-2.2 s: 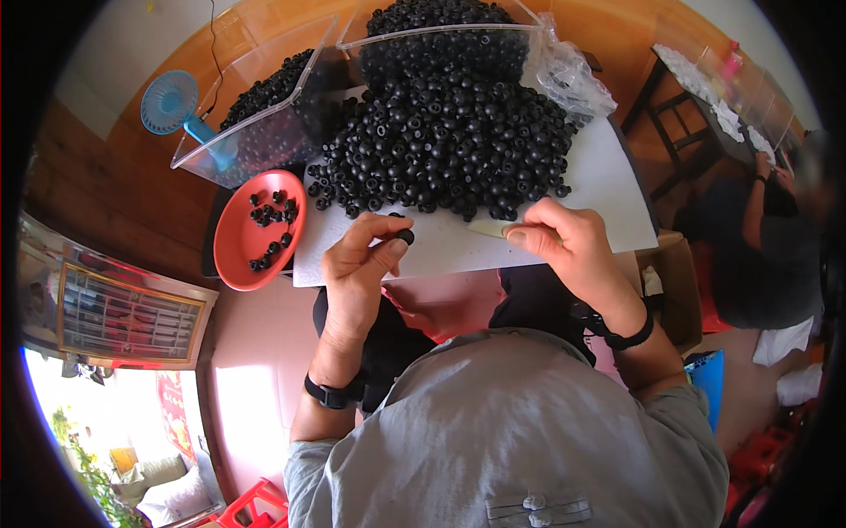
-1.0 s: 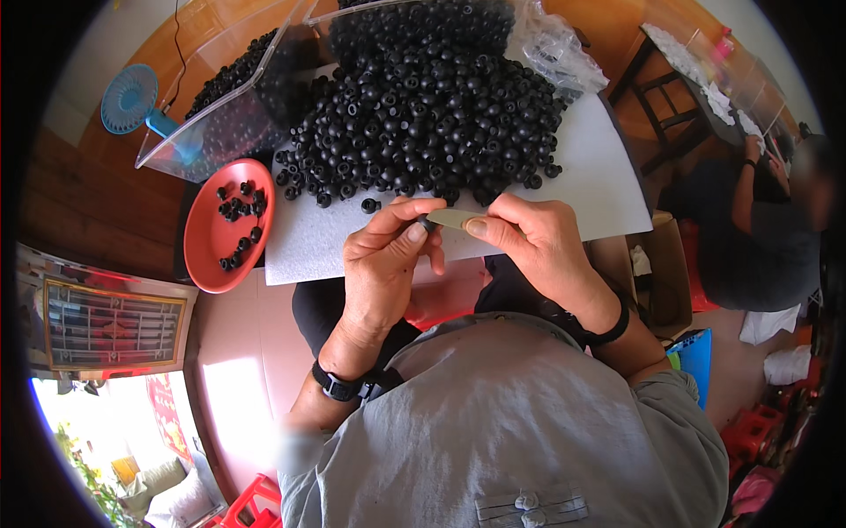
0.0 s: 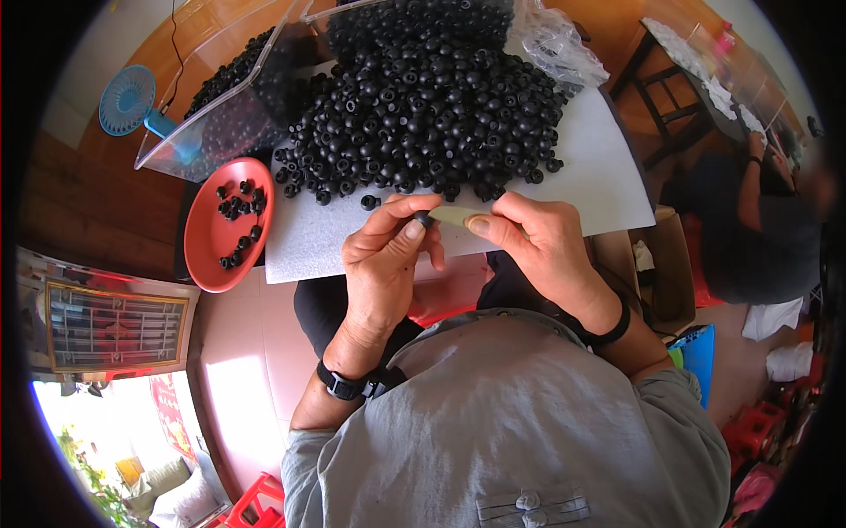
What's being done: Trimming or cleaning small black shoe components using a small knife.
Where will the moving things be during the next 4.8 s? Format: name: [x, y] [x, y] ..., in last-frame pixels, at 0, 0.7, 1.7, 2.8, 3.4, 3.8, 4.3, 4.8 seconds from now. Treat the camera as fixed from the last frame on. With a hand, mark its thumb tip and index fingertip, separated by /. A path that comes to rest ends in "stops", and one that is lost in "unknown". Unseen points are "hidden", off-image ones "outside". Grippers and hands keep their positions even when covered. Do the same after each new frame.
small knife: [459, 215] [451, 207] hidden hidden hidden hidden hidden [413, 187]
left hand: [418, 222]/[433, 197] [403, 228]/[412, 202] [426, 136]/[435, 118] [462, 136]/[464, 123] [441, 145]/[440, 134] [434, 161]/[430, 153] [413, 180]/[406, 173] [394, 197]/[384, 188]
right hand: [474, 221]/[510, 233] [464, 229]/[480, 229] [442, 197]/[443, 203] [437, 192]/[434, 196] [438, 190]/[441, 197] [432, 203]/[434, 202] [429, 201]/[435, 205] [433, 205]/[444, 202]

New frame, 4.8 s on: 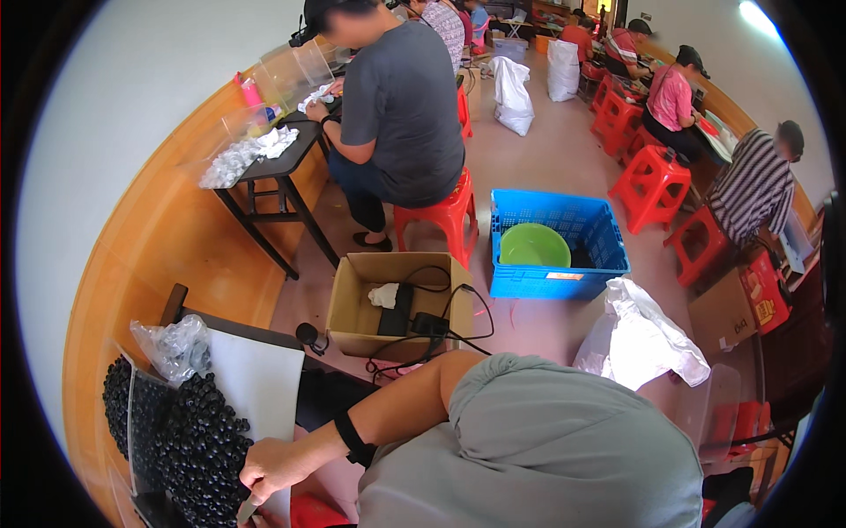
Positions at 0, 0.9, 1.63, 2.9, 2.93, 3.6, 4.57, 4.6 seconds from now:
small knife: [247, 508] [258, 510] [255, 482] [256, 490] [255, 489] [259, 490] [268, 491] [268, 492]
left hand: [262, 509]/[255, 511] [256, 513]/[244, 500] [262, 506]/[248, 493] [264, 521]/[254, 510] [264, 521]/[253, 510] [266, 521]/[257, 510] [276, 524]/[265, 510] [276, 524]/[264, 510]
right hand: [260, 504]/[265, 492] [268, 506]/[275, 489] [262, 485]/[271, 471] [266, 483]/[270, 475] [266, 483]/[270, 475] [270, 484]/[273, 475] [279, 483]/[279, 474] [279, 482]/[279, 474]

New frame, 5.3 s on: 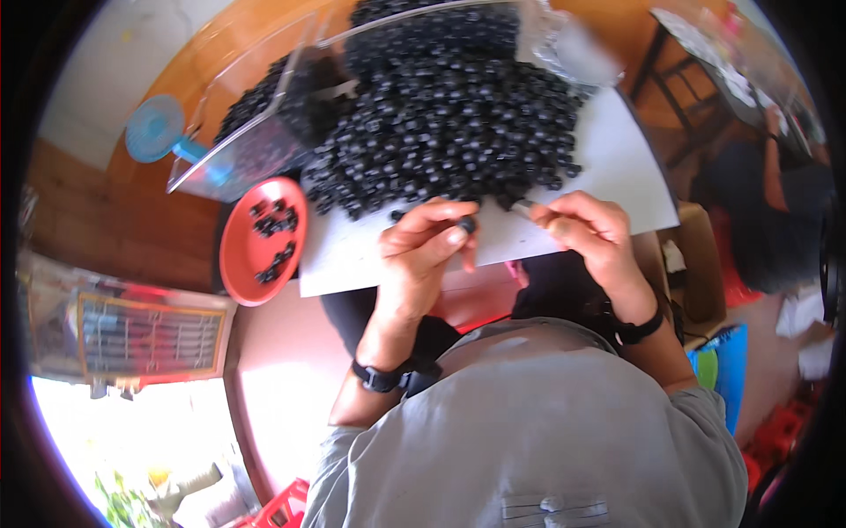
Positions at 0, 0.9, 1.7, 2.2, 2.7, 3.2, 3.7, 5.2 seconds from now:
small knife: [527, 209] [524, 216] [519, 217] [503, 200] [496, 213] [494, 220] [526, 222] [523, 219]
small black round component: [398, 215] hidden [388, 216] [455, 222] [461, 222] [461, 225] [323, 220] hidden
left hand: [460, 233]/[466, 206] [400, 209]/[388, 206] [383, 218]/[385, 206] [440, 219]/[458, 198] [454, 224]/[467, 196] [453, 225]/[467, 205] [319, 228]/[319, 203] [429, 210]/[429, 197]
right hand: [548, 223]/[542, 219] [542, 228]/[539, 223] [537, 230]/[535, 222] [519, 211]/[530, 215] [511, 216]/[533, 224] [509, 226]/[533, 230] [550, 230]/[544, 223] [544, 232]/[537, 220]

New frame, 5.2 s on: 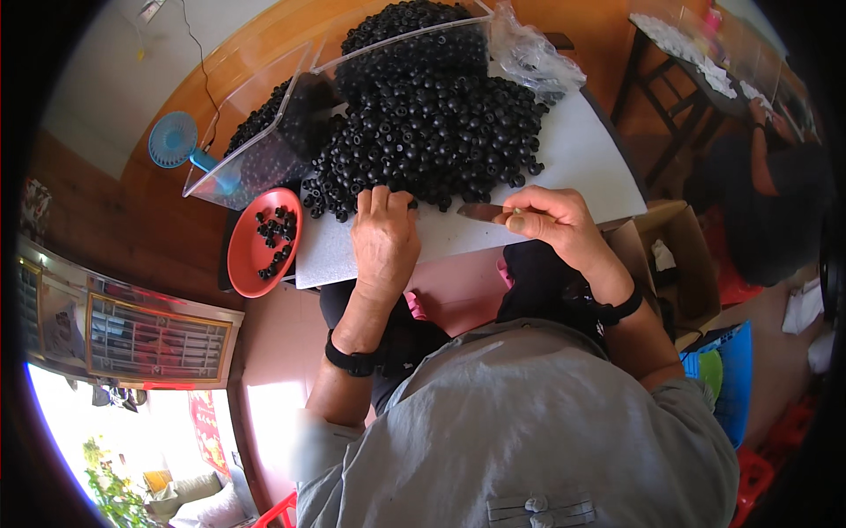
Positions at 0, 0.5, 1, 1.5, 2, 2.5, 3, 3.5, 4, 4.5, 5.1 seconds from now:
small knife: [488, 213] [478, 227] [492, 227] [471, 208] [462, 219] [457, 232] [506, 204] [501, 210] [495, 212] [480, 213] [469, 216]
small black round component: [412, 205] [409, 215] [420, 215] [428, 221] [430, 226] [430, 232] hidden hidden hidden hidden hidden
small black round component: [341, 215] [341, 215] [341, 215] [341, 215] [341, 215] [341, 215] [341, 215] [339, 216] [373, 220] [418, 227] [440, 224]
left hand: [409, 213]/[408, 201] [407, 221]/[407, 209] [421, 223]/[427, 204] [422, 226]/[433, 206] [428, 231]/[439, 205] [437, 235]/[447, 215] [265, 239]/[257, 220] [341, 223]/[335, 213] [375, 230]/[371, 216] [411, 236]/[422, 213] [438, 231]/[449, 207]
right hand: [507, 223]/[502, 214] [500, 228]/[505, 223] [510, 229]/[520, 224] [483, 213]/[499, 219] [473, 222]/[499, 227] [472, 230]/[500, 236] [515, 207]/[518, 222] [512, 212]/[515, 224] [508, 216]/[513, 225] [493, 218]/[505, 225] [483, 219]/[500, 224]

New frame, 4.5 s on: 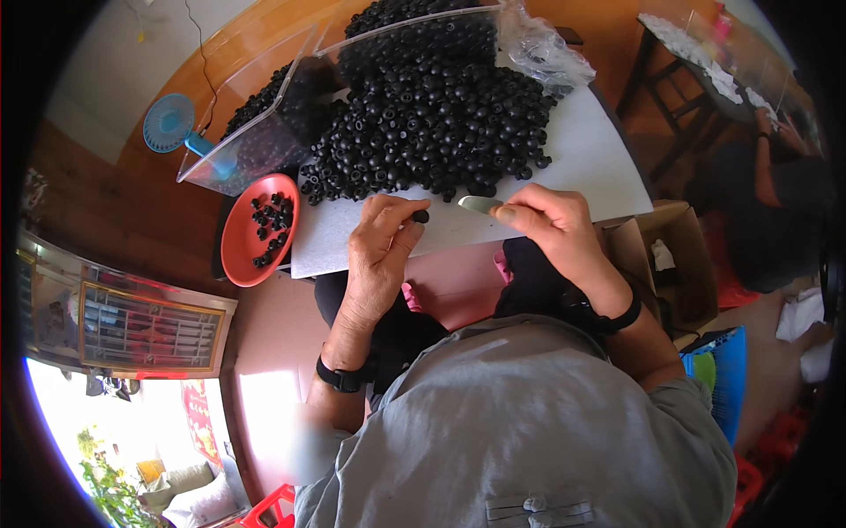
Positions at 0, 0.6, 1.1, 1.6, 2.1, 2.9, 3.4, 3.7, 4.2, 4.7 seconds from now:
small knife: [485, 205] [473, 207] [471, 210] [470, 214] [498, 198] [409, 314] [460, 277] [470, 261] [459, 289] [448, 295]
small black round component: [420, 216] [444, 215] [442, 216] [440, 218] [297, 211] hidden hidden hidden hidden hidden
left hand: [412, 226]/[425, 203] [441, 222]/[453, 198] [443, 223]/[451, 196] [442, 224]/[452, 200] [301, 223]/[294, 197] [381, 101]/[384, 90] [409, 112]/[410, 104] [405, 133]/[410, 128] [385, 144]/[400, 131] [375, 162]/[380, 155]
right hand: [499, 211]/[510, 218] [488, 211]/[505, 217] [487, 212]/[506, 218] [484, 217]/[506, 223] [513, 202]/[519, 218] [389, 335]/[387, 289] [410, 296]/[416, 272] [423, 278]/[431, 261] [410, 312]/[417, 288] [405, 325]/[409, 292]

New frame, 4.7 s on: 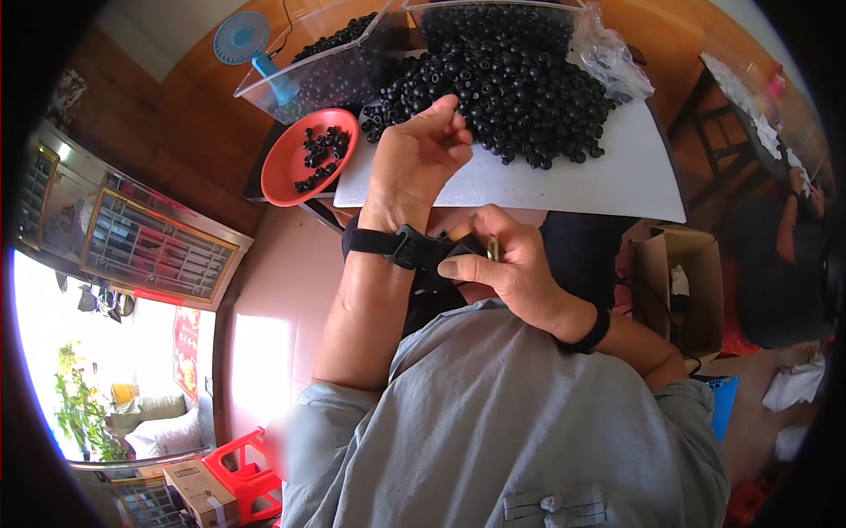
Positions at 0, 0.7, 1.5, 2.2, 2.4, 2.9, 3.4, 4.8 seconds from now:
small knife: [493, 247] [468, 225] [550, 172] [535, 169] [534, 167] [532, 159] [526, 164] [535, 170]
left hand: [447, 112]/[452, 107] [452, 123]/[455, 110] [495, 164]/[498, 155] [490, 165]/[491, 157] [485, 174]/[486, 164] [484, 162]/[496, 155] [490, 163]/[506, 150] [384, 142]/[395, 127]
right hand: [447, 266]/[454, 238] [442, 259]/[445, 242] [565, 183]/[575, 186] [552, 178]/[567, 179] [547, 173]/[563, 177] [546, 167]/[556, 172] [539, 171]/[546, 180] [548, 178]/[555, 189]

